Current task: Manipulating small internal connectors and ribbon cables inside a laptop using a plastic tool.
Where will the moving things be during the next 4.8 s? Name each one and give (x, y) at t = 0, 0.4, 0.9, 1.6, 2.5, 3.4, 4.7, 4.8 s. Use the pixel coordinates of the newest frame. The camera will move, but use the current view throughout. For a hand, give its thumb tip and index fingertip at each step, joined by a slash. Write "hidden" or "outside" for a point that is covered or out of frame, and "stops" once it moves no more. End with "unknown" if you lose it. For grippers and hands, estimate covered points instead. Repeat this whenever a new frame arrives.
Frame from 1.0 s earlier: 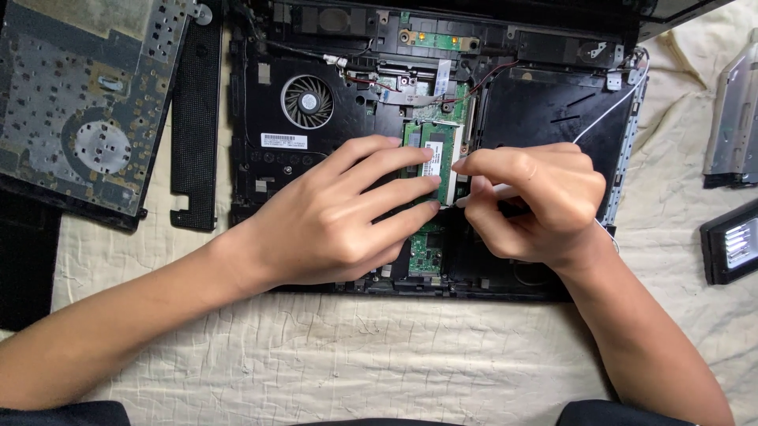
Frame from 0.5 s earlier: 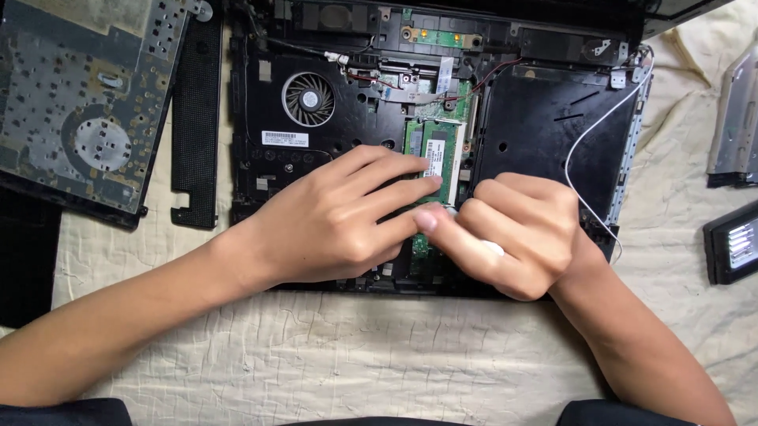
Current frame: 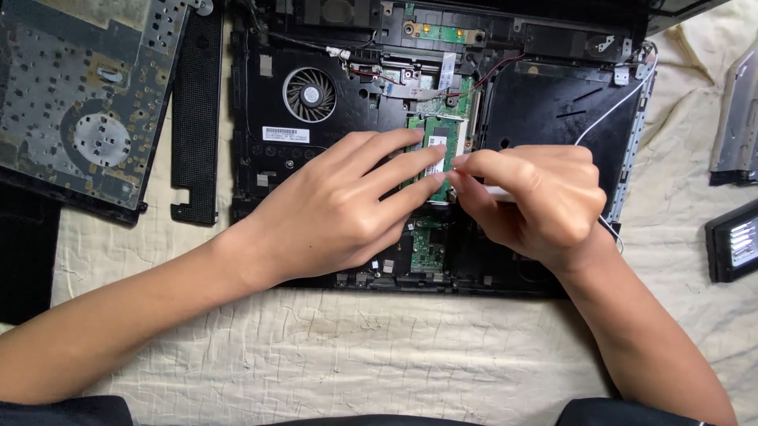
white plastic pry tool: (495, 192) (496, 193) (492, 197) (492, 197) (490, 196) hidden (497, 217) hidden
right hand: (462, 158)/(463, 160) (463, 161)/(466, 163) (461, 156)/(457, 141) (465, 180)/(464, 140) (470, 174)/(468, 137) (455, 179)/(451, 184) (440, 185)/(438, 190) (442, 187)/(438, 190)

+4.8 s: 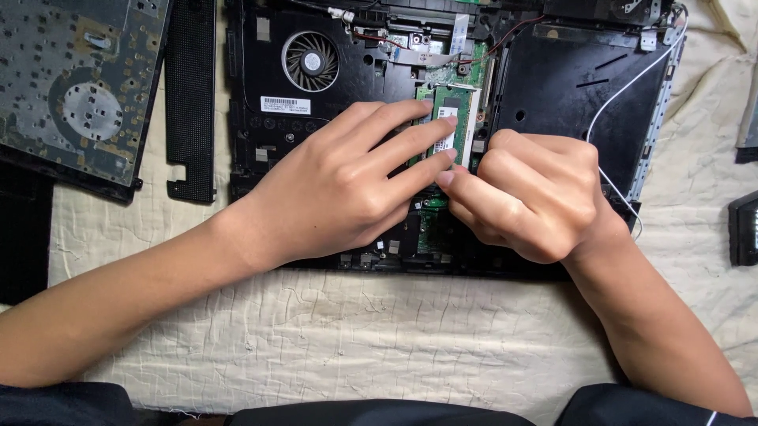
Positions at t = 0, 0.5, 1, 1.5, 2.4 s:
right hand: (453, 167)/(449, 170) (460, 149)/(461, 161) (457, 155)/(455, 160) (466, 160)/(455, 161) (461, 155)/(462, 157)

